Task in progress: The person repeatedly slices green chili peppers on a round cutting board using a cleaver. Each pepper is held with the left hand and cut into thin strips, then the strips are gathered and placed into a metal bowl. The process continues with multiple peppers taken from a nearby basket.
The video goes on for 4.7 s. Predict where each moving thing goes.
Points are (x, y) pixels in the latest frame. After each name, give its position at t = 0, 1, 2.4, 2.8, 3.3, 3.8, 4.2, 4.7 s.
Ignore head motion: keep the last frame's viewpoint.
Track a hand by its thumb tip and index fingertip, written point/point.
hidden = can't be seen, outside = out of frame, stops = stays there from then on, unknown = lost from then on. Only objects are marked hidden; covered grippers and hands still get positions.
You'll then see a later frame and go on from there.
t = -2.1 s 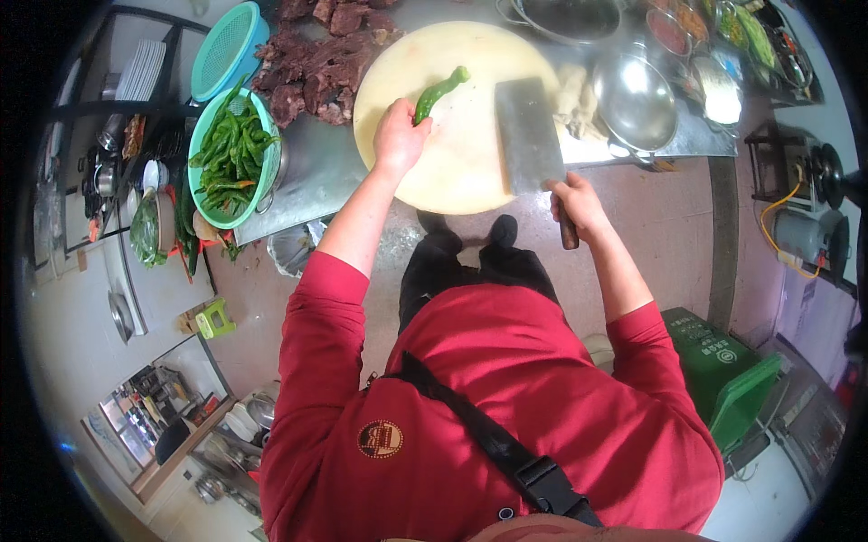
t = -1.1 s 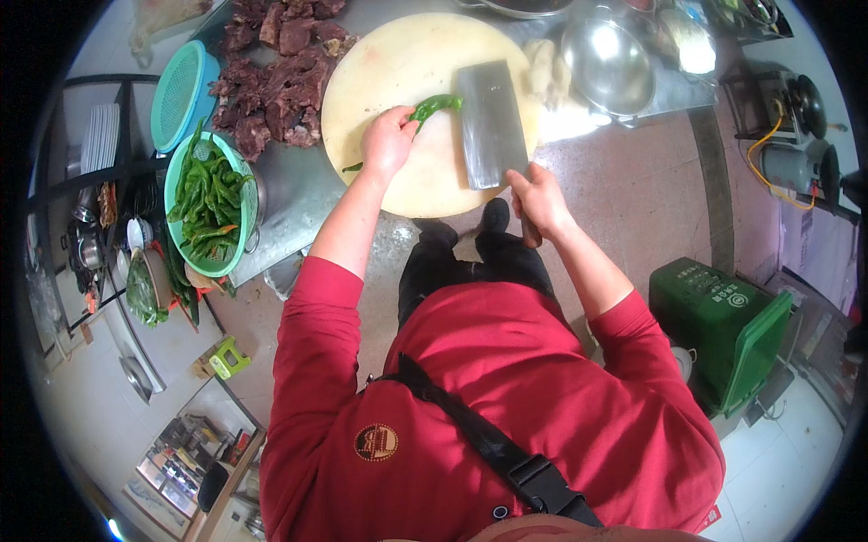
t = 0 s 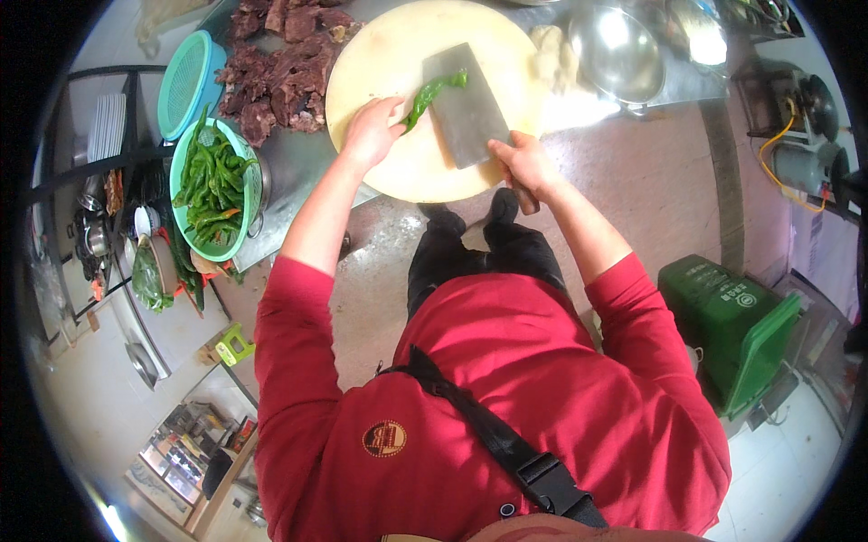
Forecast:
steel cleaver: (469, 114) (466, 140) (525, 126) (482, 51) (478, 48) (483, 89) (492, 106) (498, 113)
green chili pepper: (419, 106) (418, 107) (420, 107) (426, 100) (440, 84) (426, 91) (436, 96) (445, 111)
left hand: (397, 122)/(399, 100) (384, 153)/(383, 141) (397, 116)/(388, 105) (417, 88)/(414, 72) (438, 103)/(427, 80) (421, 101)/(419, 82) (428, 104)/(428, 86) (435, 113)/(438, 99)
right hand: (491, 143)/(495, 151) (490, 166)/(498, 174) (555, 187)/(548, 172) (508, 121)/(493, 86) (506, 106)/(498, 78) (525, 141)/(524, 122) (533, 157)/(531, 143) (541, 169)/(540, 160)

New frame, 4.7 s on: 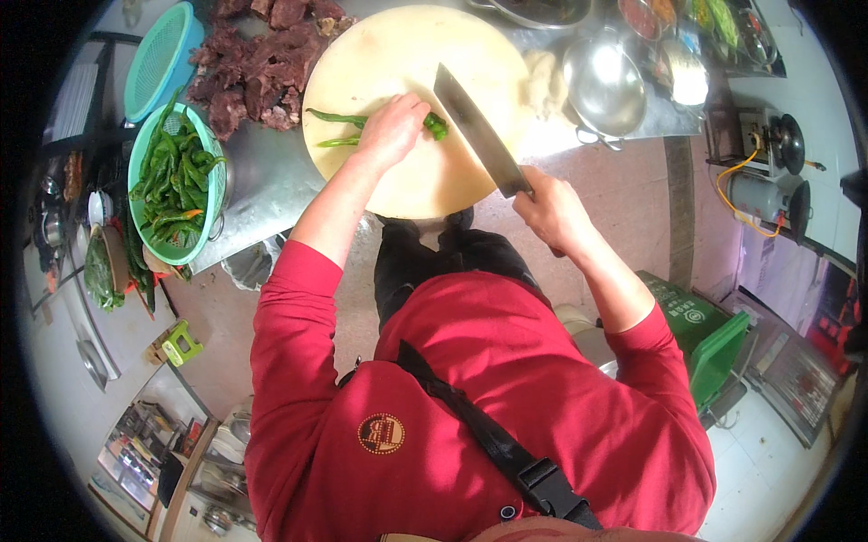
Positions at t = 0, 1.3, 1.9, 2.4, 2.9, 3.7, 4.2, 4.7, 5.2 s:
steel cleaver: (486, 135) (452, 126) (453, 128) (455, 131) (457, 139) (454, 148) (465, 137) stops
green chili pepper: (426, 123) (373, 138) (375, 139) (374, 139) (373, 140) (369, 144) (412, 127) (401, 124) (406, 130)
left hand: (416, 125)/(421, 110) (423, 132)/(430, 119) (421, 131)/(425, 122) (418, 133)/(421, 123) (416, 134)/(418, 128) (413, 131)/(415, 115) (389, 126)/(402, 118) (382, 130)/(391, 117) (399, 135)/(395, 124)
right hand: (522, 197)/(520, 187) (517, 158)/(519, 156) (510, 167)/(514, 166) (509, 174)/(512, 173) (505, 182)/(508, 181) (489, 184)/(496, 183) (504, 171)/(513, 171) (506, 180)/(513, 175) (514, 181)/(518, 177)

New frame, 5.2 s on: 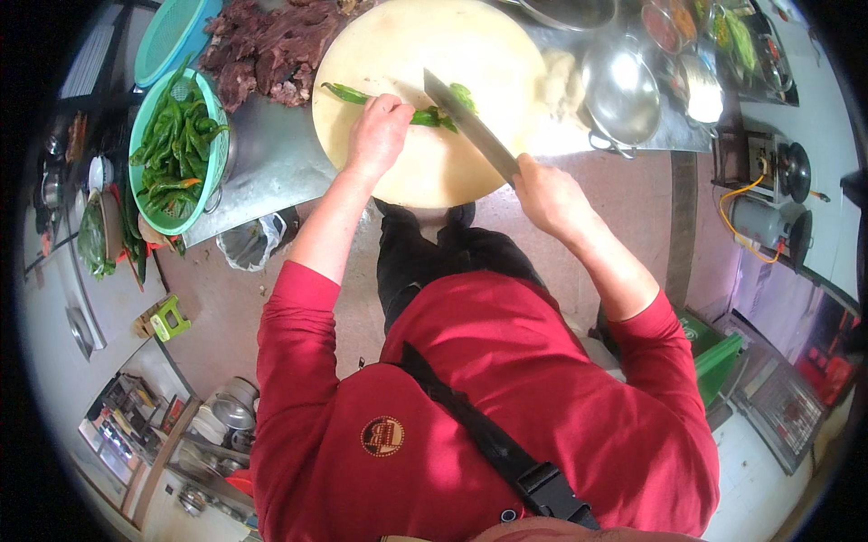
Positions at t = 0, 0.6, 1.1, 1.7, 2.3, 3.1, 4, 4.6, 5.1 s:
steel cleaver: (477, 131) (455, 120) (439, 115) (433, 117) (428, 125) (414, 122) (447, 111) (441, 121) (435, 123)
green chili pepper: (416, 117) (421, 114) (420, 113) (419, 114) (423, 111) (419, 111) (435, 115) (445, 111) (444, 110)
left hand: (409, 121)/(406, 110) (405, 119)/(412, 114) (402, 120)/(406, 118) (395, 120)/(401, 115) (385, 121)/(396, 110) (383, 123)/(395, 114) (387, 113)/(391, 105) (393, 116)/(403, 111) (395, 117)/(404, 112)
right hand: (523, 178)/(527, 175) (517, 159)/(522, 155) (503, 149)/(507, 147) (493, 158)/(495, 153) (478, 167)/(481, 163) (463, 171)/(465, 166) (483, 154)/(493, 156) (498, 173)/(499, 168) (489, 173)/(489, 169)

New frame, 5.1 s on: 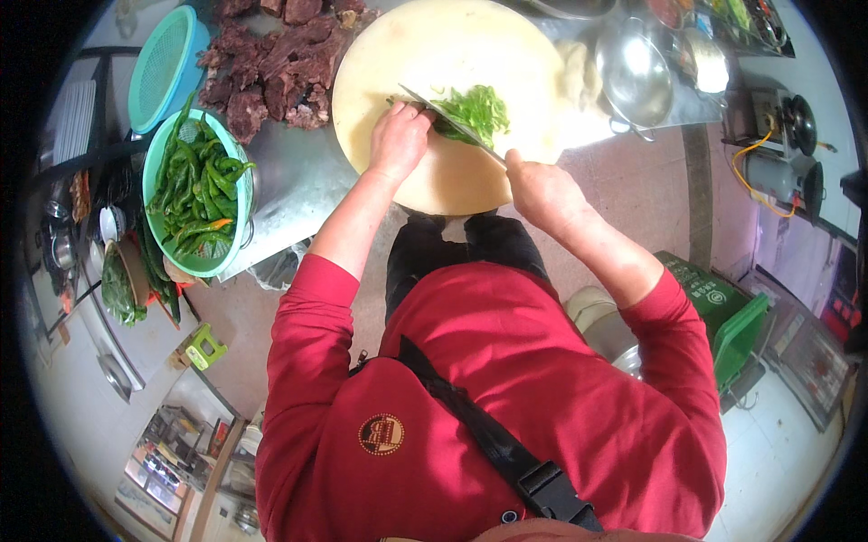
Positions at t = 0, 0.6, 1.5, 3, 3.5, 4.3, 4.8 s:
steel cleaver: (465, 131) (461, 133) (457, 127) (476, 117) (540, 126) (658, 178) (513, 104)
green chili pepper: (468, 114) (470, 114) (470, 109) (487, 94) (487, 101) (628, 75) (628, 75)
left hand: (420, 127)/(428, 120) (417, 124)/(425, 117) (403, 117)/(402, 116) (414, 121)/(414, 119) (496, 106)/(472, 73) (590, 55)/(587, 48) (188, 161)/(189, 155)
right hand: (524, 175)/(524, 171) (516, 178)/(517, 174) (505, 163)/(509, 161) (522, 143)/(529, 143) (549, 168)/(550, 167) (646, 221)/(642, 221) (532, 149)/(534, 156)

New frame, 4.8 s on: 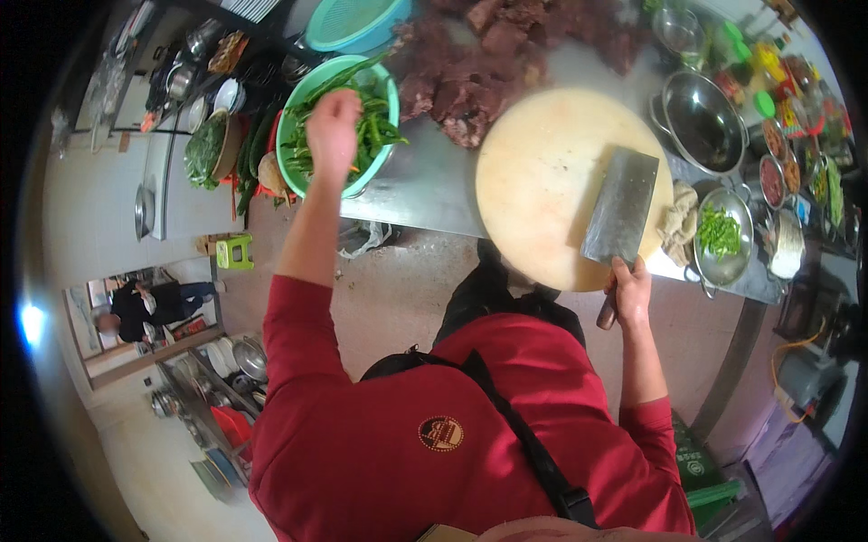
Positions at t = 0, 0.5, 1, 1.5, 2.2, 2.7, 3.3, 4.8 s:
steel cleaver: (620, 214) (618, 209) (619, 211) (623, 212) (625, 203) (609, 206) (594, 216) (541, 268)
green chili pepper: (345, 76) (333, 65) (563, 196) (561, 179) (572, 178) (571, 177) (562, 182) (561, 179)
left hand: (352, 99)/(354, 95) (331, 71)/(328, 56) (550, 198)/(556, 192) (557, 188)/(562, 166) (558, 185)/(569, 169) (558, 186)/(569, 170) (513, 206)/(529, 189) (505, 207)/(510, 196)
right hand: (616, 258)/(615, 265) (605, 249)/(605, 255) (614, 251)/(613, 259) (629, 247)/(625, 258) (634, 237)/(632, 248) (615, 243)/(614, 251) (603, 251)/(601, 261) (557, 306)/(554, 307)

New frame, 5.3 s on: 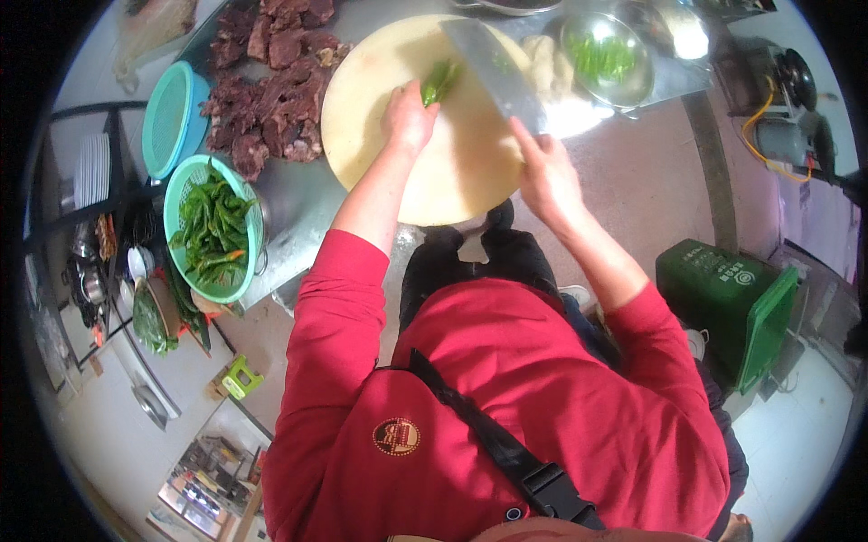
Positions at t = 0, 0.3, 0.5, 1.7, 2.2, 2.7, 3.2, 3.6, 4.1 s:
steel cleaver: (499, 79) (485, 74) (492, 74) (492, 74) (500, 77) (505, 97) (496, 124) (480, 143) (481, 140)
green chili pepper: (433, 89) (416, 122) (412, 117) (443, 90) (409, 124) (420, 121) (403, 140) stops
left hand: (429, 103)/(413, 87) (411, 104)/(403, 88) (406, 104)/(403, 83) (439, 110)/(434, 102) (413, 109)/(412, 110) (420, 129)/(421, 117) (450, 144)/(455, 137) (445, 149)/(454, 141) (444, 149)/(451, 140)
right hand: (526, 164)/(514, 125) (485, 130)/(477, 108) (435, 86)/(433, 79) (266, 368)/(243, 364) (507, 148)/(508, 116) (544, 163)/(538, 129) (547, 162)/(548, 154) (548, 174)/(548, 169) (549, 178)/(547, 172)

